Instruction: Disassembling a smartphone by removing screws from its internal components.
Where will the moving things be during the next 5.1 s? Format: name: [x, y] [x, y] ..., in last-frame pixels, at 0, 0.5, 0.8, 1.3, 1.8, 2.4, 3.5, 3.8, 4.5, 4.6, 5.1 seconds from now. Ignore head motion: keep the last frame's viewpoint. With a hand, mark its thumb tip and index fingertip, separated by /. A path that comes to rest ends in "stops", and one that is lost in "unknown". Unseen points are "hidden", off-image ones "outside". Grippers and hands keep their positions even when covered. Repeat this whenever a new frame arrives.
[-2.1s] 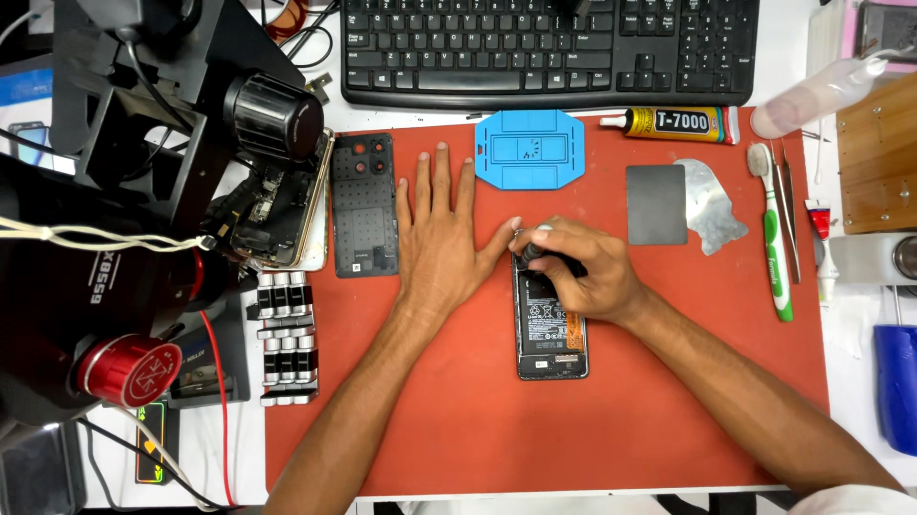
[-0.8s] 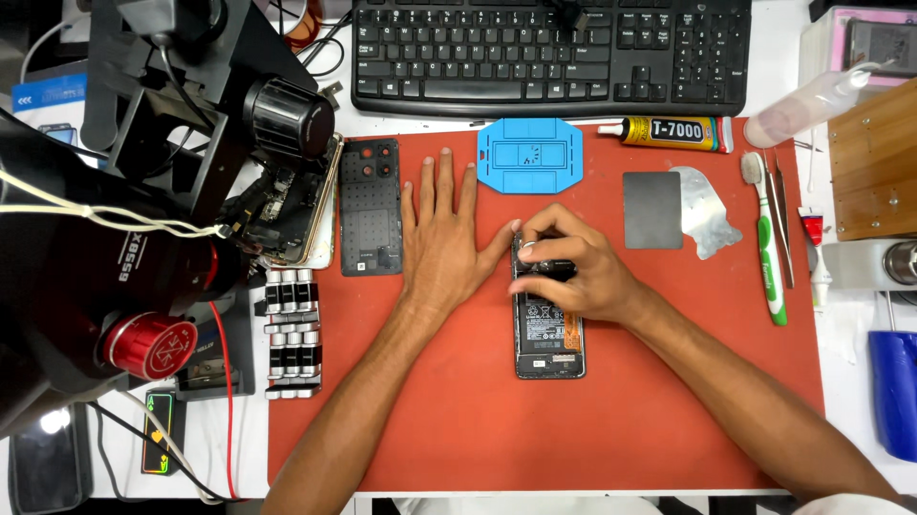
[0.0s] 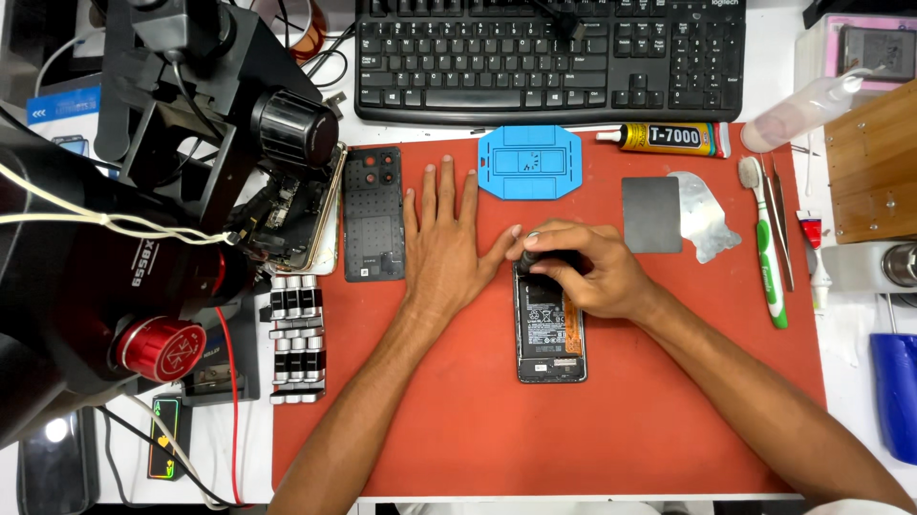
right hand: [524, 268]/[521, 243] [524, 266]/[522, 246] [547, 263]/[536, 242] [530, 279]/[528, 246] [520, 275]/[515, 256] [522, 277]/[519, 250] [520, 280]/[517, 254] [525, 275]/[513, 256] [524, 279]/[525, 244] [523, 277]/[527, 245] [520, 286]/[524, 253]

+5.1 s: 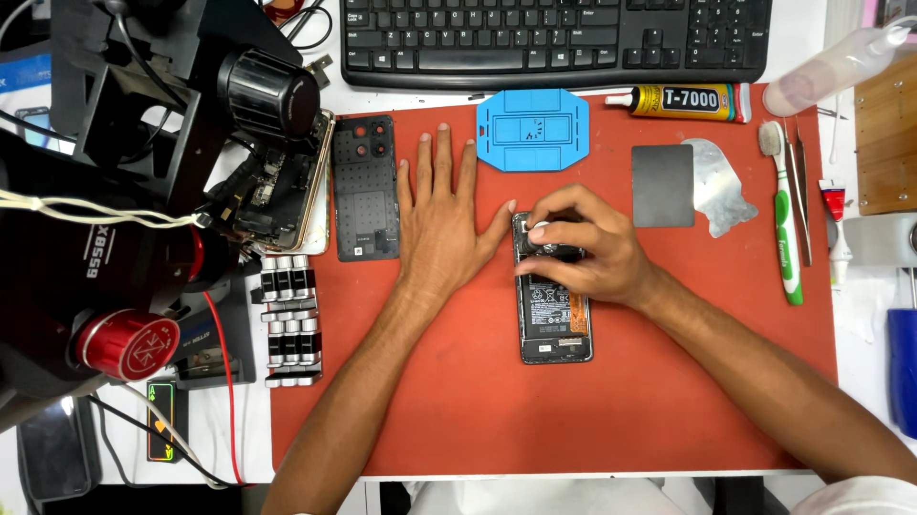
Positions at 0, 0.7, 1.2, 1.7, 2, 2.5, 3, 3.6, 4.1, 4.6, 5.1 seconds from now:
dark precision screwdriver: [552, 248] [548, 230] [617, 123] [613, 110] [607, 113] [608, 112] [596, 114] [609, 113] [636, 124] [622, 128] [607, 138]
right hand: [522, 264]/[526, 229] [530, 245]/[539, 206] [607, 129]/[664, 77] [607, 114]/[666, 89] [601, 115]/[663, 92] [600, 118]/[661, 97] [585, 123]/[643, 102] [599, 116]/[660, 101] [657, 100]/[675, 60] [639, 111]/[660, 65] [618, 122]/[627, 77]

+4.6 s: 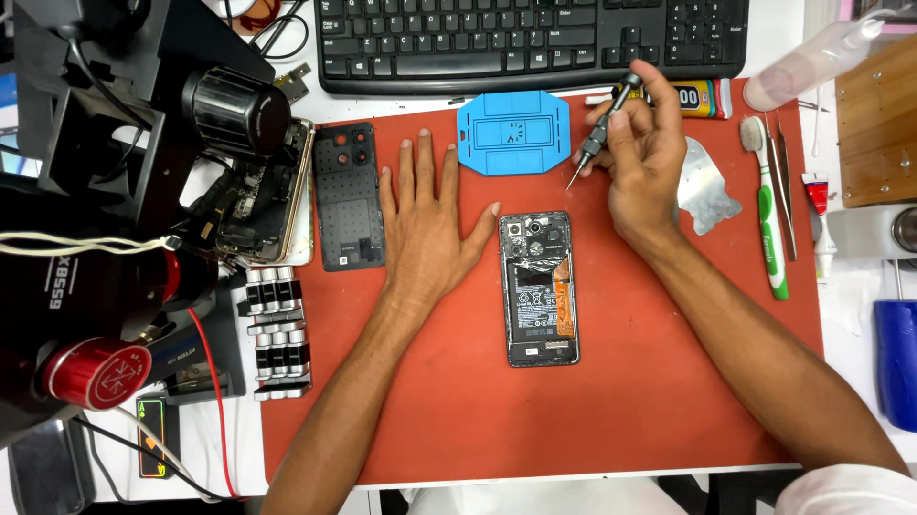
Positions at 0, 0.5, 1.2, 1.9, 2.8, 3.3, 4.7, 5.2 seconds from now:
dark precision screwdriver: [602, 130] [587, 140] [581, 141] [578, 144] [573, 148] [589, 181] [563, 259] [561, 268]
right hand: [617, 113]/[637, 65] [596, 125]/[604, 79] [588, 127]/[600, 84] [581, 131]/[605, 83] [577, 134]/[594, 88] [581, 159]/[559, 126] [560, 263]/[569, 249] [565, 255]/[582, 260]

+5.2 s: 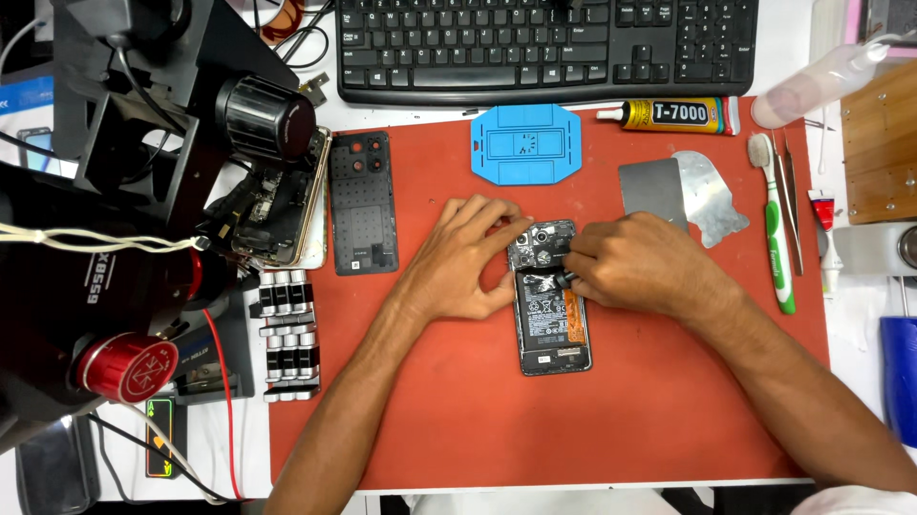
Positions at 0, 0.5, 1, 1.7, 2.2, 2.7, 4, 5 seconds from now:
dark precision screwdriver: [570, 278] [570, 277] [570, 277] [569, 278] [569, 275] [584, 244] stops
left hand: [515, 281]/[531, 229] [519, 274]/[530, 232] [519, 265]/[509, 237] [523, 264]/[510, 242] [517, 263]/[511, 249] [516, 266]/[515, 257] [515, 265]/[513, 256] [514, 255]/[513, 248]
right hand: [575, 265]/[592, 271] [568, 266]/[591, 272] [567, 268]/[587, 270] [567, 274]/[585, 267] [571, 268]/[582, 265] [575, 270]/[564, 226] stops

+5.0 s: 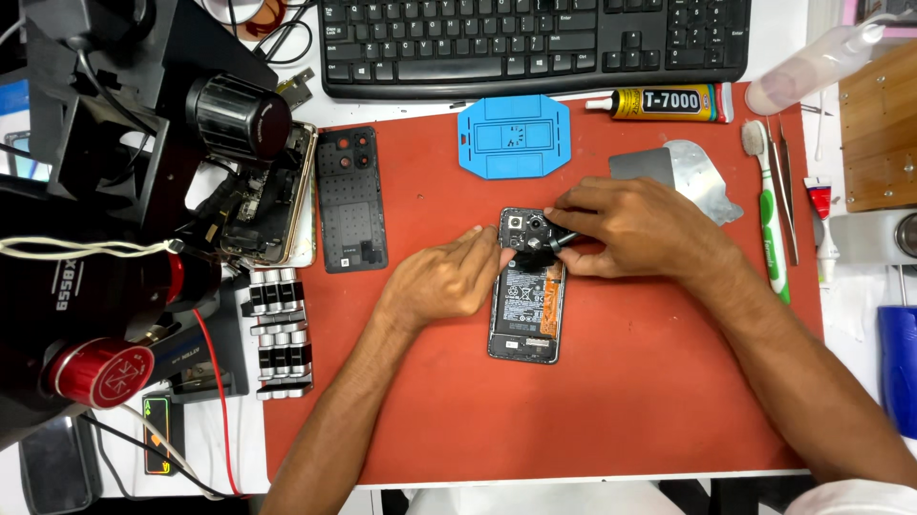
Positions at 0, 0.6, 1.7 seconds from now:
dark precision screwdriver: [567, 239] [551, 248] [546, 251]

